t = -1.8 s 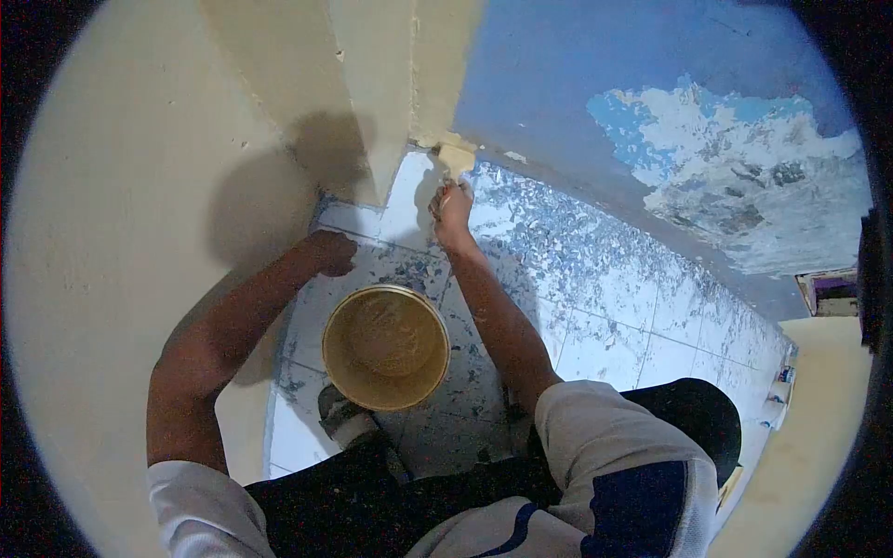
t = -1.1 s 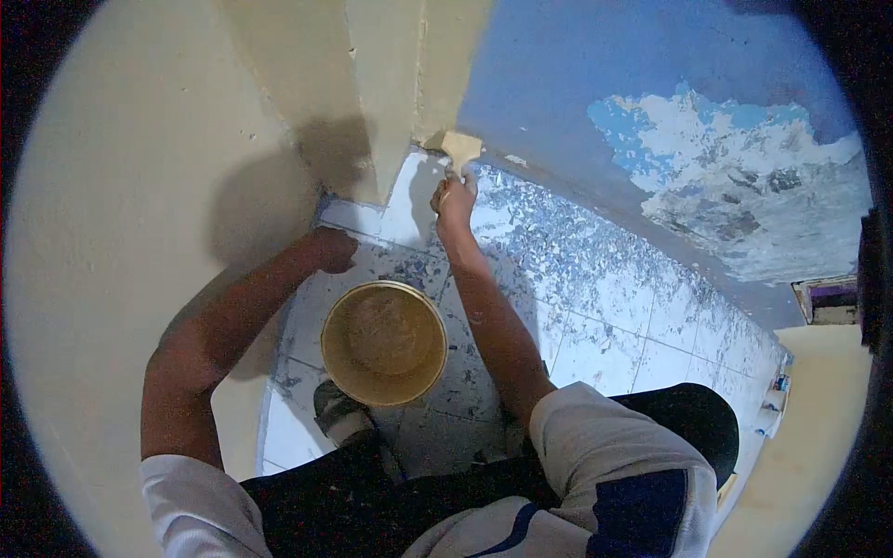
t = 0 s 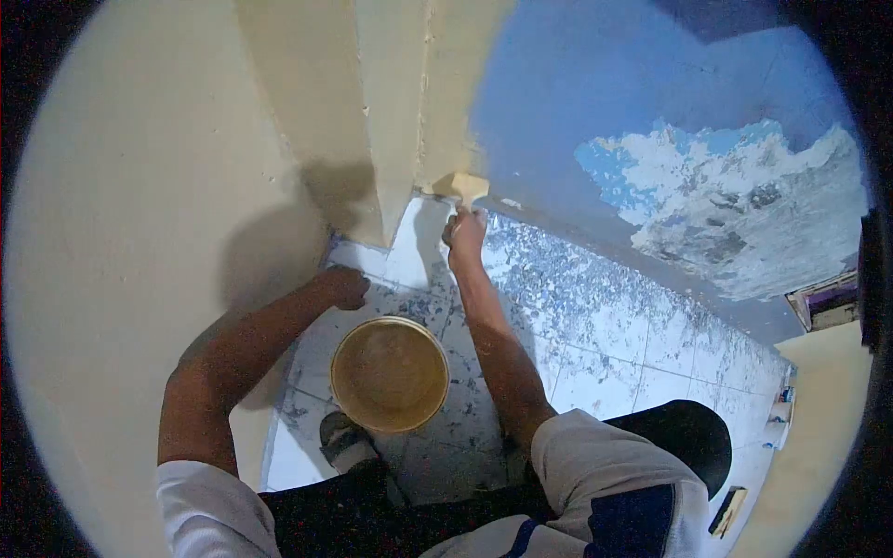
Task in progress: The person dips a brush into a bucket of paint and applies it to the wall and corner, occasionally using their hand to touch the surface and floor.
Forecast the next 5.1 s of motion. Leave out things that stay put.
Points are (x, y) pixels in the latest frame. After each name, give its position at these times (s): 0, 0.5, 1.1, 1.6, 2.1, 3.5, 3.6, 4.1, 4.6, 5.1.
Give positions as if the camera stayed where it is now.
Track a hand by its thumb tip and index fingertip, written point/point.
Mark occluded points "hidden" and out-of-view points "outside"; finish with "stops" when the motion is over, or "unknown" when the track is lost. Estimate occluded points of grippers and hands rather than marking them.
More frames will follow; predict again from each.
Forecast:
wide paintbrush coated in beige paint: (467, 195) (500, 95) (463, 188) outside (465, 194) (449, 33) outside (448, 116) outside (487, 78)
right hand: (459, 204)/(464, 209) (486, 122)/(487, 121) (454, 196)/(448, 195) outside/(494, 1) (453, 201)/(450, 208) (435, 42)/(424, 52) outside (437, 142)/(432, 158) outside (474, 111)/(469, 128)

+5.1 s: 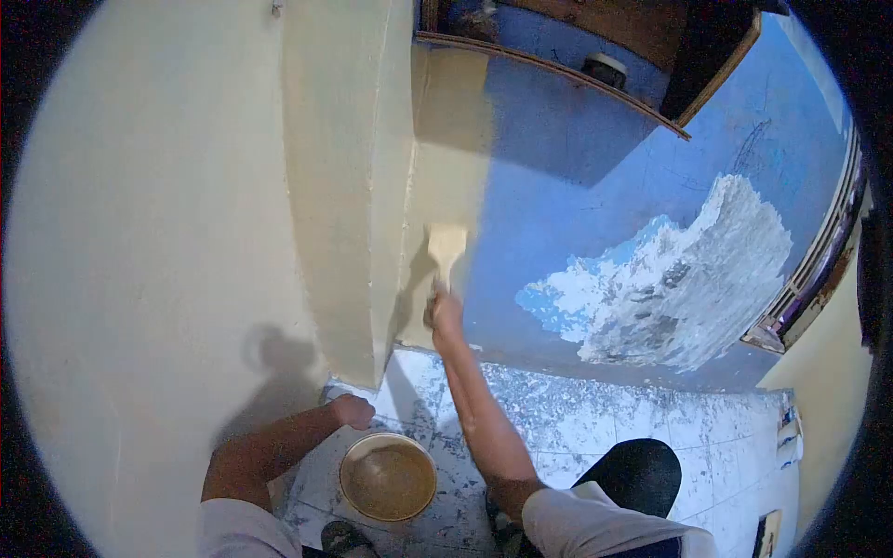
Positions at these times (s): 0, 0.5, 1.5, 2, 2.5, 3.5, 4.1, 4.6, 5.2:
wide paintbrush coated in beige paint: (445, 255) (415, 369) (428, 344) (429, 331) (435, 338) (434, 345) (439, 347) (446, 351) (442, 339)
left hand: (363, 422)/(359, 419) (415, 388)/(415, 392) (431, 356)/(435, 369) (432, 344)/(438, 358) (436, 348)/(440, 363) (436, 354)/(439, 372) (442, 358)/(445, 376) (447, 364)/(448, 381) (444, 351)/(446, 367)
right hand: (438, 280)/(435, 292) (411, 397)/(403, 402) (405, 378)/(412, 359) (477, 378)/(503, 376) (402, 371)/(410, 352) (429, 375)/(446, 355) (480, 382)/(502, 366) (530, 380)/(540, 374) (524, 384)/(550, 384)

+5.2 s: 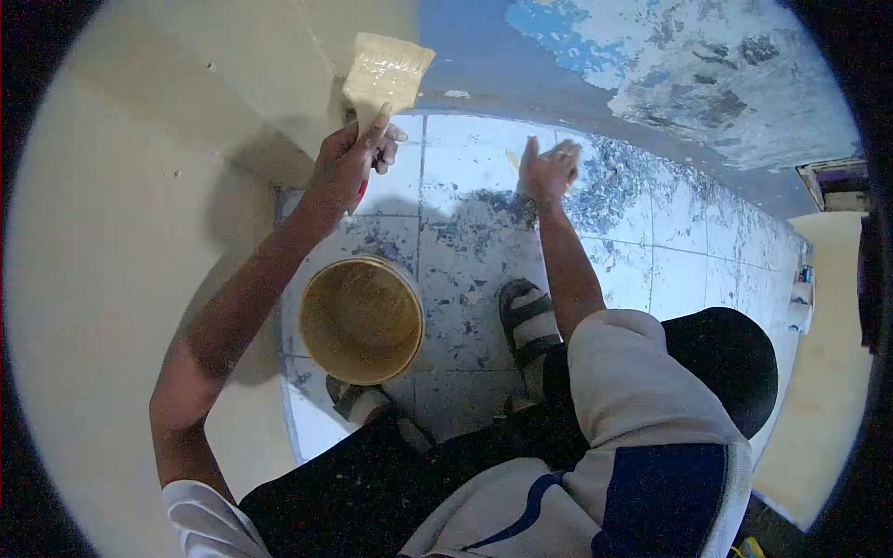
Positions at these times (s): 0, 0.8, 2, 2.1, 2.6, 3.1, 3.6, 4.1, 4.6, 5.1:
wide paintbrush coated in beige paint: (375, 99) (361, 116) (362, 119) (358, 116) (374, 147) (388, 127) (345, 130) (345, 123) (338, 119) (342, 112)
left hand: (382, 118)/(396, 142) (368, 132)/(382, 157) (367, 135)/(381, 159) (366, 135)/(380, 159) (378, 165)/(389, 186) (401, 132)/(418, 153) (359, 124)/(372, 142) (356, 128)/(369, 153) (351, 127)/(356, 157) (351, 119)/(357, 137)
right hand: (536, 142)/(572, 144) (490, 148)/(533, 140) (413, 153)/(428, 132) (433, 147)/(451, 133) (562, 129)/(576, 123) (372, 257)/(366, 226) (586, 202)/(601, 198) (397, 196)/(410, 163) (372, 220)/(373, 189) (510, 176)/(531, 167)

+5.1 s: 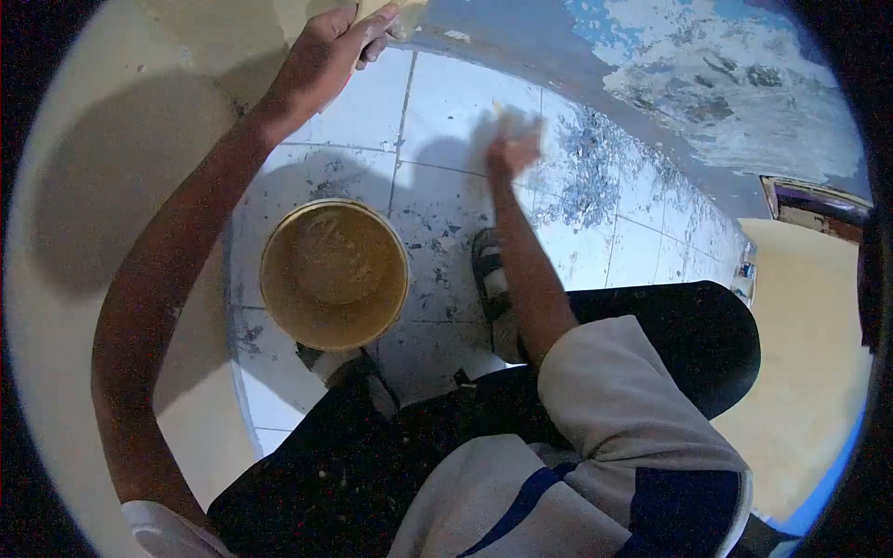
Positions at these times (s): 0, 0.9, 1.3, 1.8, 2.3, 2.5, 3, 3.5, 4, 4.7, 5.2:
wide paintbrush coated in beige paint: (377, 11) (376, 20) (372, 20) (374, 37) (389, 37) (396, 25) (421, 44) (424, 38) outside (413, 42) (403, 56)
left hand: (391, 19)/(381, 44) (389, 27)/(387, 57) (371, 25)/(371, 50) (379, 56)/(384, 79) (390, 56)/(405, 74) (387, 49)/(397, 61) (403, 67)/(403, 83) (397, 154)/(399, 148) (392, 152)/(393, 148) (389, 141)/(379, 150) (399, 145)/(389, 150)
right hand: (499, 124)/(523, 119) (384, 123)/(406, 87) (530, 105)/(553, 97) (577, 123)/(583, 122) (396, 95)/(387, 116) (391, 83)/(353, 85) (408, 71)/(394, 76) (424, 42)/(434, 50) outside (410, 58)/(397, 70) (395, 62)/(388, 64)

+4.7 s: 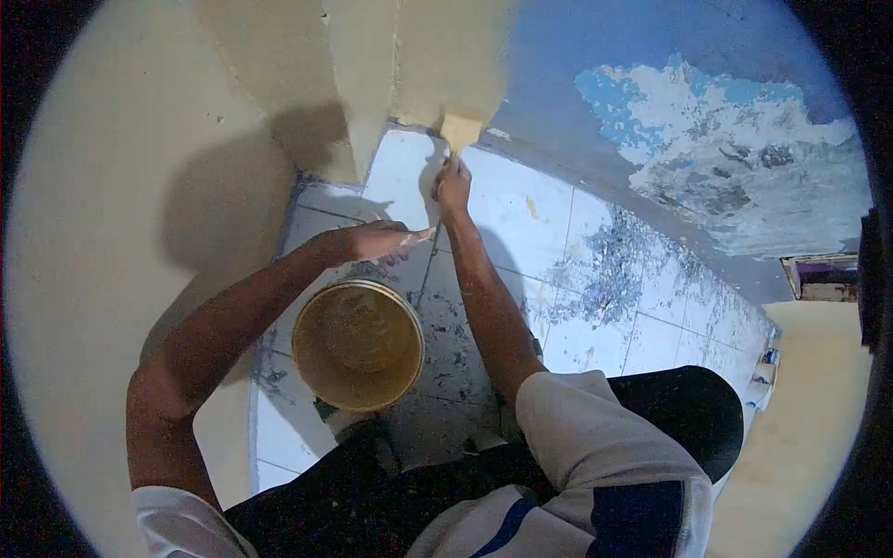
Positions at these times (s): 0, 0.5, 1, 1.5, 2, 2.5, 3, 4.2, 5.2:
wide paintbrush coated in beige paint: (458, 138) (448, 152) (459, 57) (433, 139) (470, 51) (451, 158) (457, 154) (452, 151) (446, 144)
left hand: (425, 234)/(417, 238) (433, 239)/(426, 240) (421, 246)/(413, 250) (399, 250)/(401, 243) (398, 244)/(408, 235) (412, 241)/(410, 239) (408, 242)/(404, 241) (386, 254)/(405, 237) (385, 249)/(396, 237)
right hand: (454, 154)/(442, 163) (440, 156)/(433, 158) (451, 77)/(436, 87) (424, 146)/(416, 152) (456, 77)/(442, 85) (444, 169)/(432, 174) (449, 158)/(441, 157) (452, 155)/(438, 162) (437, 164)/(431, 164)

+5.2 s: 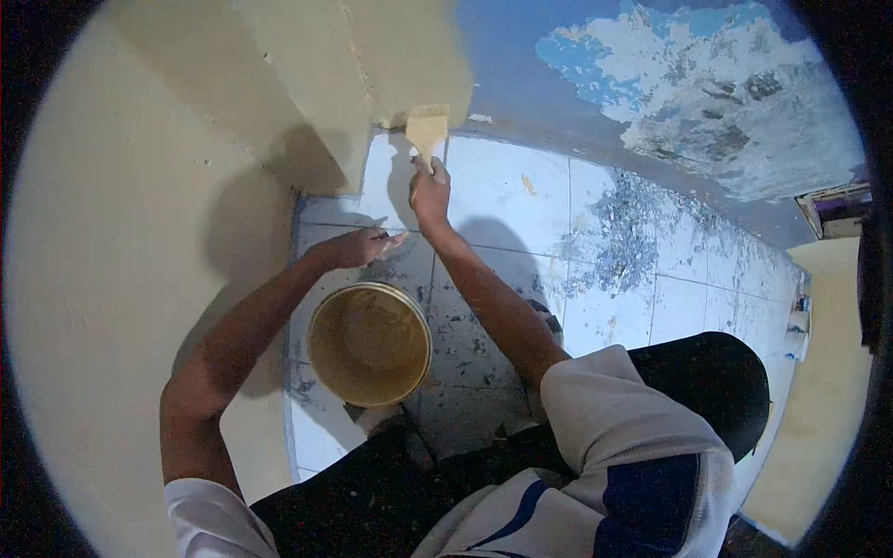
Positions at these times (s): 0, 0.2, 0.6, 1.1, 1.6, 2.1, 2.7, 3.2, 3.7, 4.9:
wide paintbrush coated in beige paint: (426, 139) (422, 125) (361, 251) (339, 327) (354, 319) (348, 327) (340, 332) (363, 261) (369, 150) (458, 21)
left hand: (387, 250)/(396, 237) (372, 257)/(376, 249) (342, 253)/(332, 248) (362, 257)/(353, 253) (362, 256)/(347, 257) (366, 256)/(353, 255) (360, 266)/(347, 263) (363, 253)/(353, 251) (351, 268)/(342, 259) (359, 261)/(357, 249)
right hand: (420, 160)/(415, 161) (415, 170)/(413, 160) (379, 227)/(395, 226) (346, 337)/(344, 331) (369, 347)/(357, 342) (365, 348)/(357, 345) (357, 357)/(350, 347) (403, 245)/(380, 244) (397, 149)/(405, 195) (458, 32)/(446, 39)

